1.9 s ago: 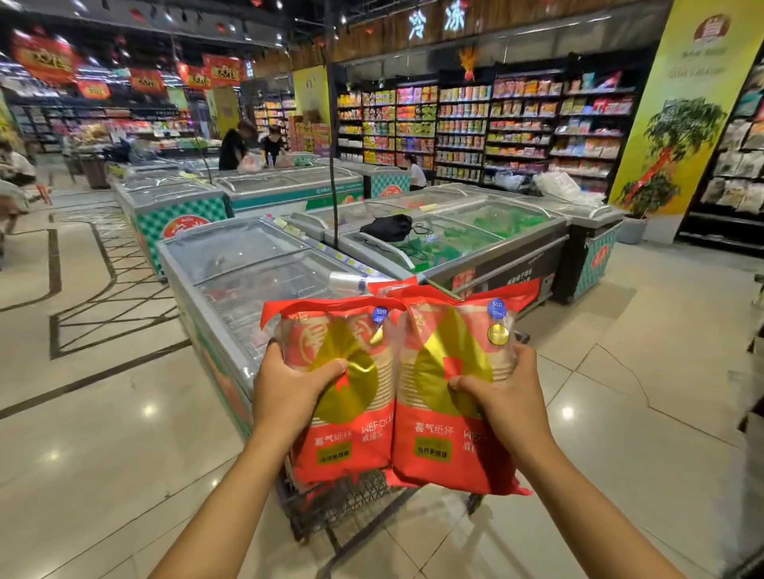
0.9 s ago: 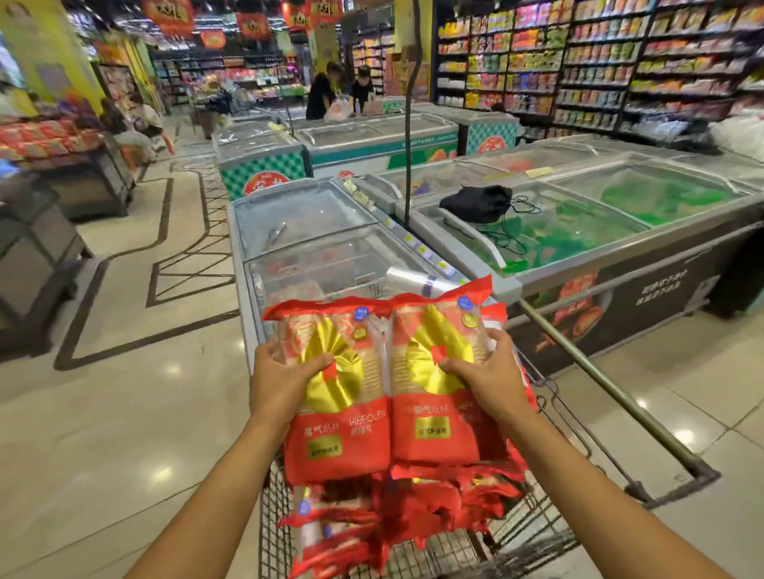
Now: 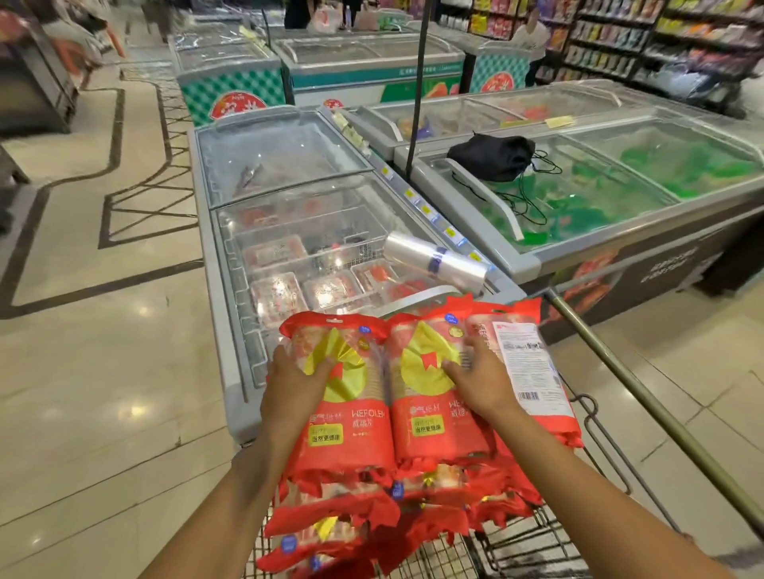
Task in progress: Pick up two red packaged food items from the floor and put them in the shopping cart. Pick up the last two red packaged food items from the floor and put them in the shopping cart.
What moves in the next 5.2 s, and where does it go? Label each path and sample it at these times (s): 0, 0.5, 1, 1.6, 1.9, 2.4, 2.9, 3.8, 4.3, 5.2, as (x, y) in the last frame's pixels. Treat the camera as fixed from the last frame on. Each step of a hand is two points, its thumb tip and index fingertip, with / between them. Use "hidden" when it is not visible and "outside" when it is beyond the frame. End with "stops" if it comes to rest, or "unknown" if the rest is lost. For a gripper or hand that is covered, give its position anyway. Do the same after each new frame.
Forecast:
red and gold package: (433, 386) (480, 451) (480, 451) hidden hidden hidden hidden hidden hidden hidden
left hand: (336, 353)/(285, 343) (354, 377)/(300, 322) (224, 566)/(83, 444) unknown
right hand: (442, 365)/(463, 339) (427, 377)/(439, 323) outside/(269, 408) unknown

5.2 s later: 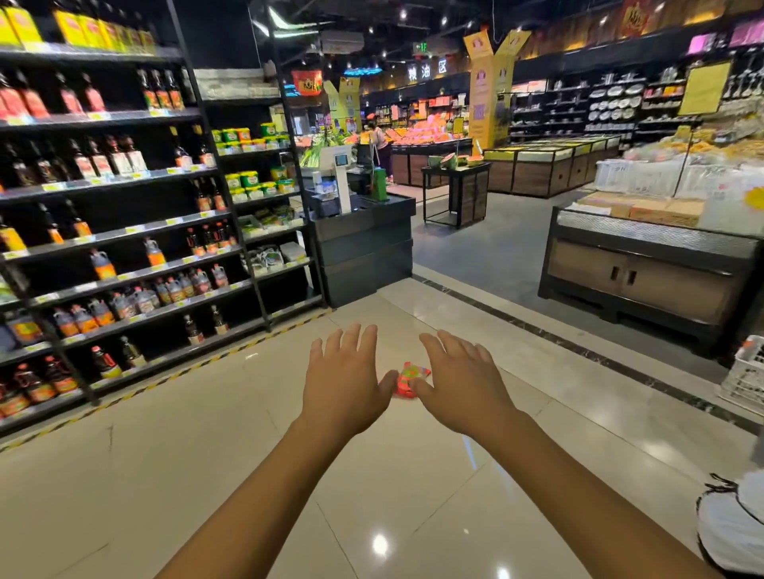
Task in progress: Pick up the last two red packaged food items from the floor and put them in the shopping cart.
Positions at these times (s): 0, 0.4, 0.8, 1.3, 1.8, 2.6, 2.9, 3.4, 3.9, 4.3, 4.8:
red and gold package: (367, 399) (367, 399) (367, 399) (367, 399) (367, 399) (367, 399) (367, 399) (367, 399) (370, 398) (367, 396) (337, 284)
red and gold package: (409, 381) (409, 381) (409, 381) (409, 381) (409, 381) (409, 381) (409, 381) (409, 381) (411, 380) (402, 379) (367, 279)
left hand: (400, 365)/(374, 320) (401, 321)/(380, 291) (380, 277)/(366, 258) (370, 253)/(358, 238) (374, 234)/(364, 220) (368, 245)/(360, 237) (364, 260)/(358, 255) (370, 323)/(364, 321) (376, 381)/(364, 381) (371, 379)/(362, 379) (339, 275)/(331, 279)
right hand: (409, 371)/(422, 330) (411, 321)/(419, 296) (388, 279)/(396, 259) (376, 257)/(384, 244) (380, 237)/(386, 227) (379, 242)/(385, 236) (378, 259)/(385, 254) (393, 325)/(402, 325) (406, 368)/(418, 371) (399, 371)/(406, 371) (363, 275)/(371, 268)

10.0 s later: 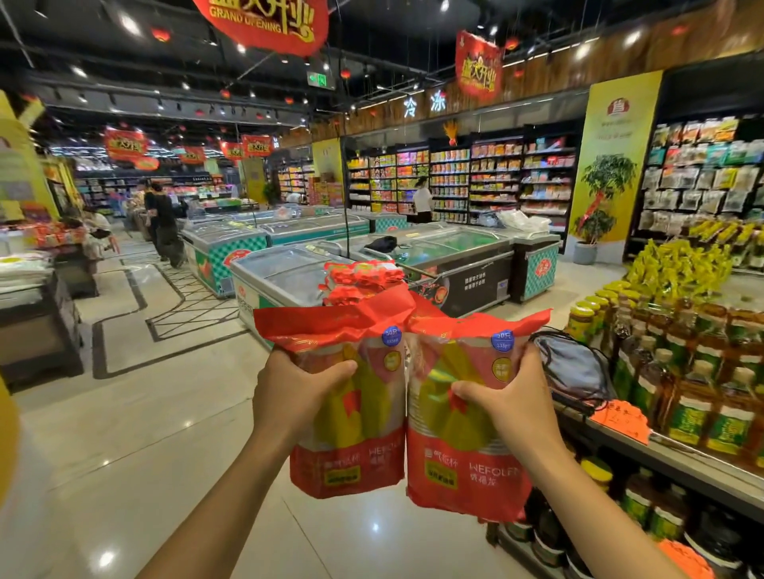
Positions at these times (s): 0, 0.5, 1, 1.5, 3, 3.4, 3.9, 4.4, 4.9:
red and gold package: (345, 398) (383, 316) (365, 294) (354, 268) (379, 247) (369, 245) (361, 253) stops
red and gold package: (467, 408) (466, 310) (419, 282) (393, 260) (407, 239) (393, 234) (386, 244) (389, 266) (389, 288)
left hand: (357, 358)/(317, 337) (395, 285)/(361, 279) (373, 269)/(346, 266) (359, 252)/(343, 250) (383, 235)/(371, 236) (372, 235)/(361, 235) (363, 248)/(352, 245) stops
right hand: (447, 387)/(493, 347) (454, 299)/(480, 287) (417, 275)/(437, 265) (396, 257)/(413, 250) (407, 240)/(417, 236) (396, 232)/(404, 232) (389, 247)/(394, 242) (389, 271)/(392, 265) (389, 293)/(390, 288)

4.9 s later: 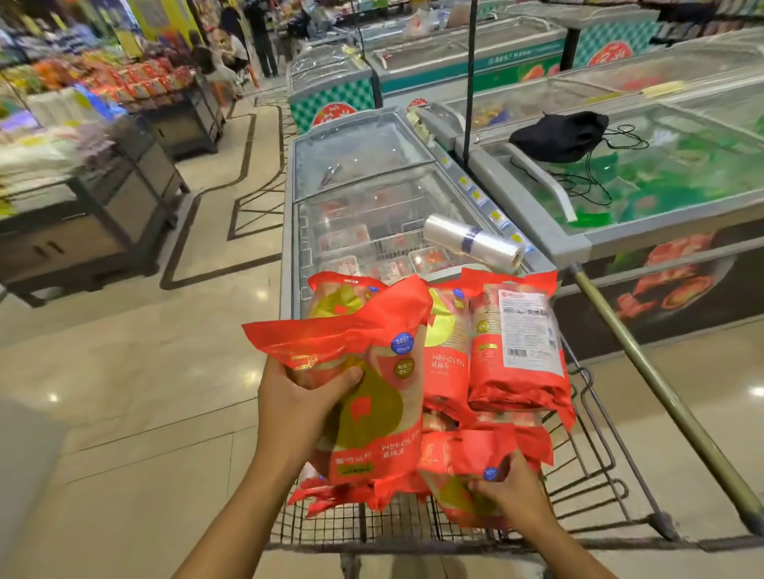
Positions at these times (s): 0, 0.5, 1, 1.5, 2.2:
red and gold package: (361, 388) (360, 402) (379, 438) (396, 458) (425, 489)
red and gold package: (475, 475) (415, 522) (415, 522) (415, 522) hidden
left hand: (369, 374)/(319, 341) (367, 383)/(323, 354) (384, 416)/(349, 384) (408, 454)/(374, 428) (425, 494)/(401, 466)
right hand: (469, 494)/(486, 454) (458, 490)/(466, 444) (441, 458)/(458, 386) (455, 450)/(471, 384) (450, 484)/(464, 405)

